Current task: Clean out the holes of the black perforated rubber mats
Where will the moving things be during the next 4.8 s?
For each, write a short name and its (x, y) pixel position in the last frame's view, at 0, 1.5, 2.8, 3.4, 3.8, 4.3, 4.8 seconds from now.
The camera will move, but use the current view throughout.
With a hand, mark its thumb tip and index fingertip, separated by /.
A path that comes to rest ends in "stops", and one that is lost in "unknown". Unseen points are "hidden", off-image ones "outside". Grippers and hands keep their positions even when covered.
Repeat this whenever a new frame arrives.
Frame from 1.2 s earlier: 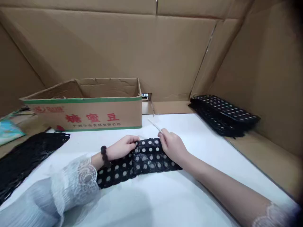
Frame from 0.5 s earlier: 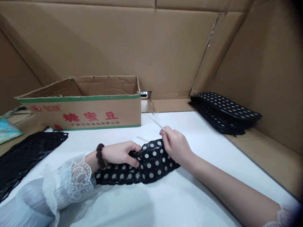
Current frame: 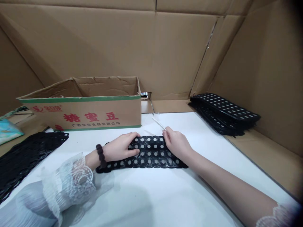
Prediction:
white pen-like tool: (160, 125) (157, 136) (160, 138) (160, 137) (158, 138) (157, 138) (156, 136)
left hand: (138, 150)/(142, 139) (143, 155)/(142, 153) (134, 155)/(140, 150) (133, 153)/(141, 150) (134, 155)/(141, 152) (138, 153)/(139, 155) (143, 155)/(140, 154)
right hand: (165, 132)/(165, 136) (153, 136)/(154, 138) (155, 142)/(158, 139) (156, 142)/(157, 141) (155, 140)/(157, 139) (154, 141)/(157, 138) (152, 144)/(153, 140)

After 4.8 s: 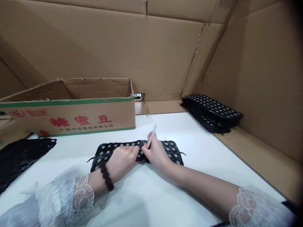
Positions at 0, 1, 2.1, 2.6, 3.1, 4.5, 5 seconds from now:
white pen-like tool: (151, 137) (153, 144) (159, 142) (159, 144) (158, 142) (155, 139) (155, 139)
left hand: (138, 157)/(135, 157) (137, 161)/(134, 162) (143, 160)/(140, 162) (142, 161)/(140, 164) (143, 161)/(140, 165) (139, 160)/(143, 159) (136, 160)/(142, 160)
right hand: (147, 146)/(148, 141) (149, 147)/(152, 144) (155, 145)/(157, 141) (155, 148)/(156, 141) (153, 151)/(152, 145) (154, 133)/(151, 137) (154, 135)/(150, 145)

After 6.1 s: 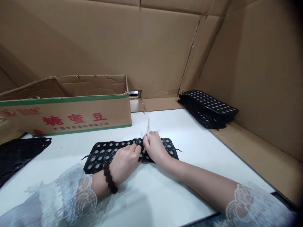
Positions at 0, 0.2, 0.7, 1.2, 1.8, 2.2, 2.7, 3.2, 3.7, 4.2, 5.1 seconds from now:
white pen-like tool: (148, 132) (147, 131) (148, 131) (148, 135) (151, 137) (151, 137) (148, 136) (151, 134) (156, 144) (158, 141) (153, 146)
left hand: (136, 155)/(137, 157) (140, 156)/(138, 156) (136, 155)/(137, 157) (132, 157)/(136, 159) (133, 157)/(136, 157) (132, 156)/(135, 158) (137, 154)/(136, 155) (141, 162)/(138, 156) (134, 148)/(136, 145) (136, 144)/(136, 146) (135, 142)/(133, 145)
right hand: (146, 136)/(144, 144) (146, 136)/(144, 143) (145, 137)/(144, 144) (147, 134)/(143, 143) (148, 139)/(149, 135) (147, 140)/(149, 137) (145, 144)/(143, 141) (147, 135)/(148, 136) (147, 146)/(151, 147) (149, 139)/(149, 146) (143, 139)/(146, 143)

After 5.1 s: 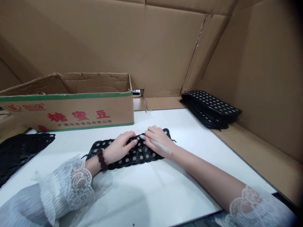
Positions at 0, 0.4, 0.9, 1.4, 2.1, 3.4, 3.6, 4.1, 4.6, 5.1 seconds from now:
white pen-like tool: (156, 144) (160, 140) (160, 138) (155, 150) (162, 138) (162, 136) (161, 138) (151, 146) (160, 138) (159, 140)
left hand: (138, 140)/(136, 143) (140, 145)/(138, 143) (140, 144)/(137, 145) (139, 142)/(136, 144) (137, 143)/(137, 139) (141, 139)/(140, 142) (141, 139)/(139, 142) (140, 138)/(137, 141) (141, 142)/(139, 139) (141, 143)/(139, 144)
right hand: (147, 137)/(149, 141) (150, 140)/(154, 148) (150, 140)/(155, 147) (145, 142)/(148, 147) (151, 136)/(154, 144) (152, 137)/(155, 144) (151, 136)/(153, 144) (144, 136)/(146, 140) (150, 138)/(155, 146) (147, 138)/(152, 148)

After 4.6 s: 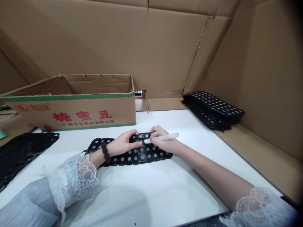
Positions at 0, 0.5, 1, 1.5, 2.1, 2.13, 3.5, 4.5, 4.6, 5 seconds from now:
black perforated rubber mat: (131, 149) (130, 150) (129, 150) (128, 150) (126, 151) (126, 152) (126, 151) (123, 150) stops
white pen-like tool: (161, 138) (160, 140) (161, 137) (155, 144) (159, 144) (159, 144) (155, 147) (158, 141) (160, 138) (156, 133)
left hand: (143, 142)/(140, 139) (142, 143)/(140, 144) (141, 143)/(140, 145) (141, 141)/(140, 143) (141, 148)/(139, 142) (141, 149)/(138, 143) (139, 146)/(135, 150) (140, 149)/(138, 134) (141, 148)/(139, 133) (138, 149)/(134, 151)
right hand: (151, 138)/(156, 146) (149, 139)/(153, 148) (151, 138)/(155, 147) (146, 138)/(147, 144) (147, 142)/(152, 150) (147, 143)/(152, 150) (145, 143)/(149, 150) (150, 136)/(148, 137) (152, 133)/(150, 136) (147, 137)/(147, 139)

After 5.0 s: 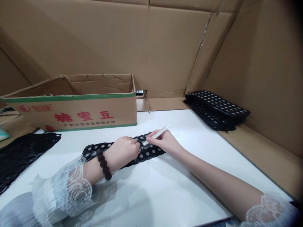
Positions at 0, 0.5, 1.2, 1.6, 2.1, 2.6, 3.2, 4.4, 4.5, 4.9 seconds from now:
white pen-like tool: (158, 134) (152, 134) (150, 132) (148, 127) (150, 132) (147, 129) (152, 133) (148, 135) (146, 135) (159, 134)
left hand: (140, 150)/(135, 152) (141, 146)/(135, 149) (140, 153)/(136, 152) (136, 150)/(137, 151) (135, 150)/(135, 152) (137, 151)/(135, 151) (134, 156)/(133, 155) (136, 153)/(134, 157) (135, 152)/(133, 155) (142, 157)/(137, 155)
right hand: (148, 138)/(148, 139) (147, 138)/(151, 134) (147, 136)/(148, 133) (145, 135)/(147, 130) (148, 134)/(151, 130) (145, 138)/(145, 132) (148, 135)/(152, 132) (146, 144)/(145, 138) (145, 145)/(144, 140) (155, 135)/(158, 130)

